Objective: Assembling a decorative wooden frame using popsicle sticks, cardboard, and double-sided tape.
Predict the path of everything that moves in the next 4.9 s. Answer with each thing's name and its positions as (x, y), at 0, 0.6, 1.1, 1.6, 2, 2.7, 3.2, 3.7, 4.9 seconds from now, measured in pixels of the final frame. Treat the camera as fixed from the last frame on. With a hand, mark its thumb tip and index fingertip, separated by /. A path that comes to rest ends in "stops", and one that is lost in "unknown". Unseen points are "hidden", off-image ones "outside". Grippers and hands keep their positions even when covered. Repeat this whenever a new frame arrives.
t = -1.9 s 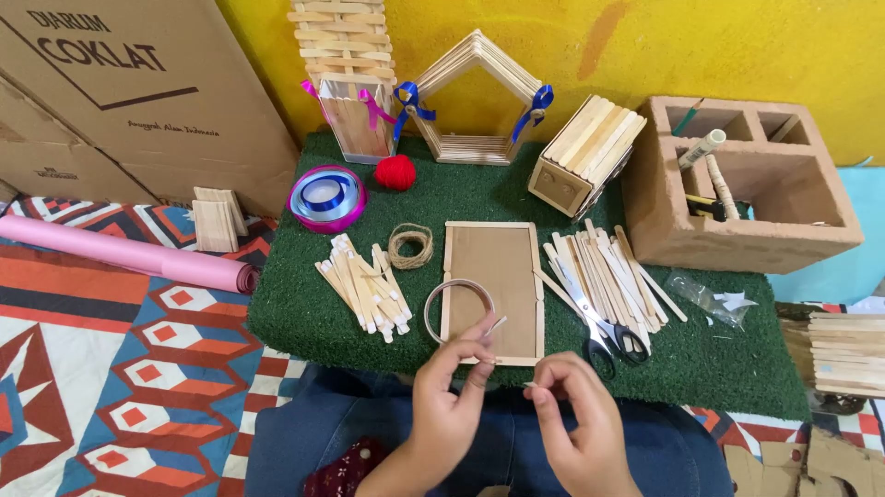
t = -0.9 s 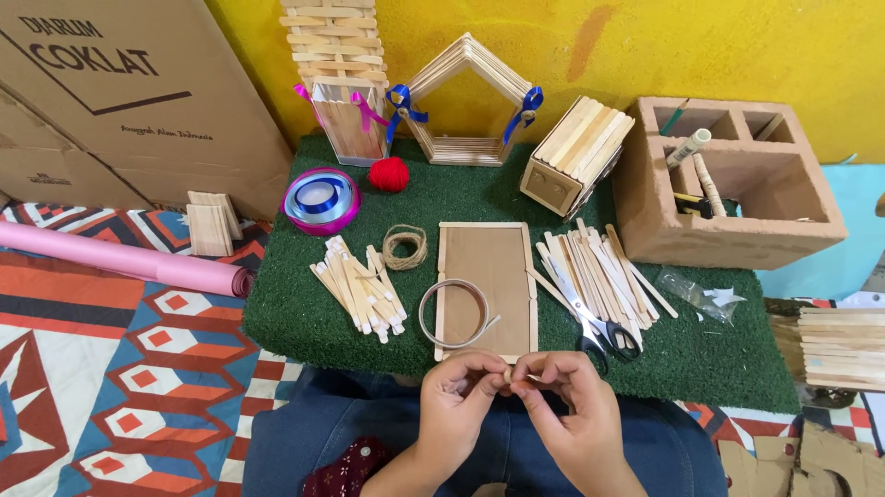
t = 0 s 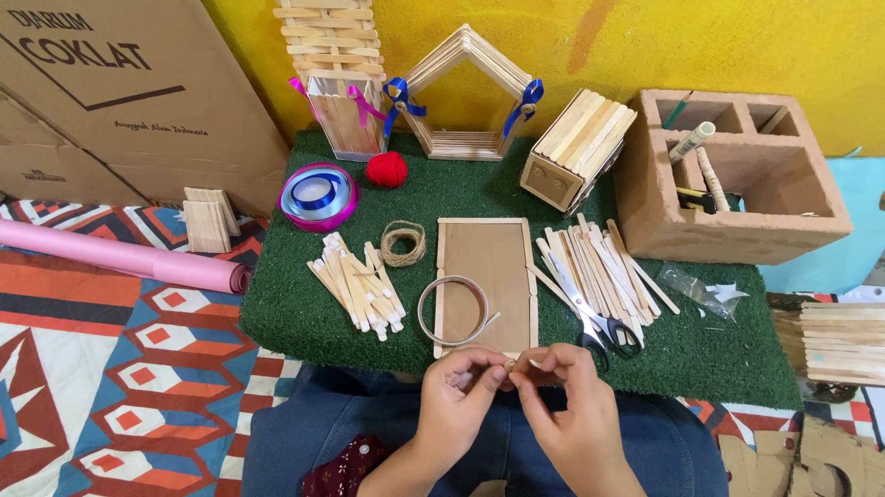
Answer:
small jute twine coil with tape: (510, 366) (506, 362) (504, 359) (503, 361) (504, 363) (499, 369) (508, 366) (514, 422) (521, 380)
left hand: (504, 376)/(505, 365) (499, 367)/(504, 366) (495, 361)/(498, 359) (495, 364)/(496, 358) (498, 370)/(500, 363) (493, 366)/(497, 365) (502, 375)/(506, 368) (505, 429)/(506, 424) (509, 385)/(511, 369)
right hand: (517, 385)/(544, 366) (519, 379)/(543, 353) (517, 384)/(533, 328) (510, 372)/(507, 369) (508, 374)/(511, 371) (503, 379)/(552, 330) (515, 380)/(520, 366) (516, 443)/(576, 399) (531, 380)/(525, 379)

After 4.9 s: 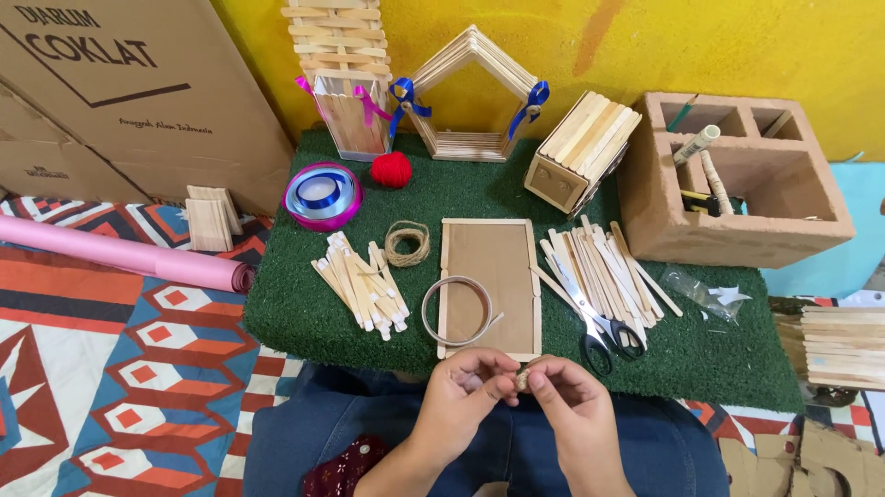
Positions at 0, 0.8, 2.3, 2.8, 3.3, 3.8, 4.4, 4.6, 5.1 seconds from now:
left hand: (511, 385)/(513, 368) (510, 380)/(512, 383) (514, 386)/(507, 382) (513, 388)/(510, 382) (517, 395)/(516, 386) (516, 393)/(514, 387) stops
right hand: (533, 379)/(527, 379) (521, 396)/(516, 385) (521, 393)/(523, 381) stops

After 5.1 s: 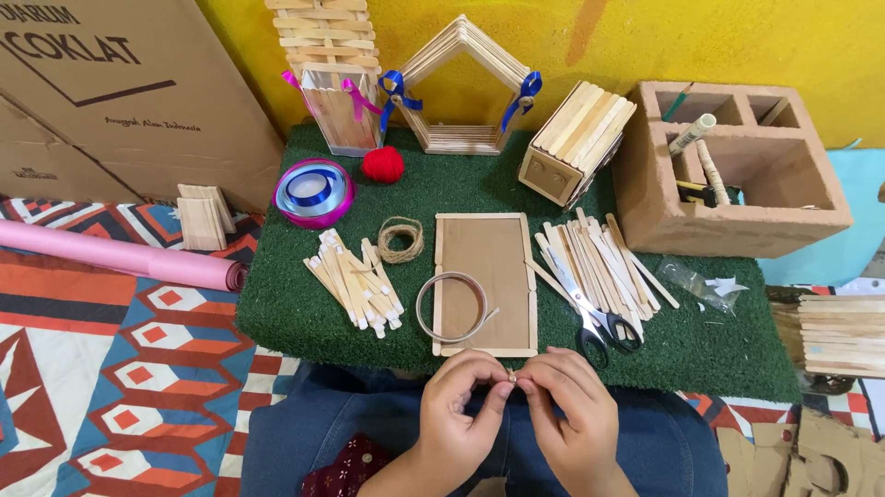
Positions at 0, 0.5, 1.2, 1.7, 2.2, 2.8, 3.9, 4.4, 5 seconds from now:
right hand: (519, 386)/(520, 381) (518, 386)/(518, 376) (520, 386)/(520, 376) (528, 391)/(526, 382) (528, 388)/(525, 381) (517, 381)/(516, 367) (525, 385)/(526, 376) (519, 376)/(521, 361) (517, 385)/(520, 366)

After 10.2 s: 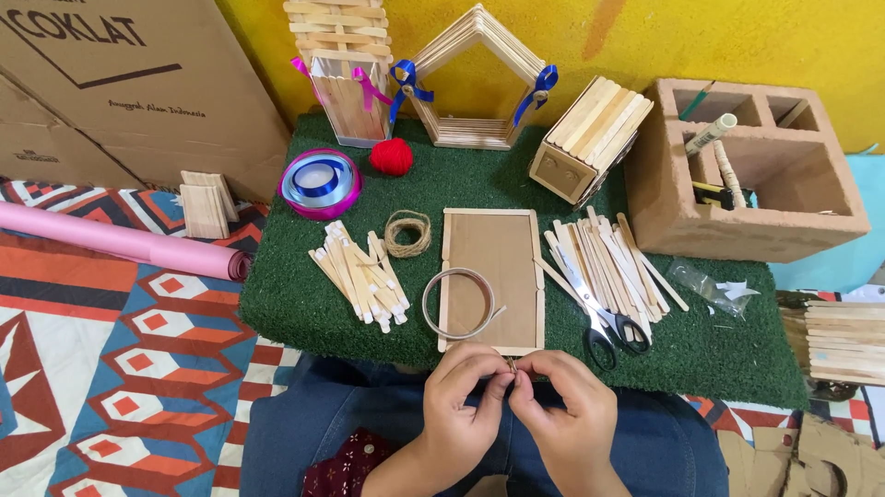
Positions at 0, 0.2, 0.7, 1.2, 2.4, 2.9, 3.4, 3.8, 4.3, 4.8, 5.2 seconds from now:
left hand: (511, 381)/(509, 372) (512, 381)/(509, 375) (510, 373)/(507, 371) (511, 378)/(502, 364) (501, 362)/(512, 369) (501, 359)/(502, 362) (518, 369)/(515, 346) (510, 365)/(511, 353) (504, 359)/(503, 355) (507, 365)/(505, 367) (503, 361)/(504, 357)
right hand: (516, 386)/(521, 369) (517, 381)/(519, 368) (524, 379)/(520, 371) (517, 382)/(522, 373) (524, 373)/(525, 370) (516, 377)/(514, 364) (519, 368)/(528, 358) (524, 366)/(526, 351) (514, 365)/(517, 352) stops

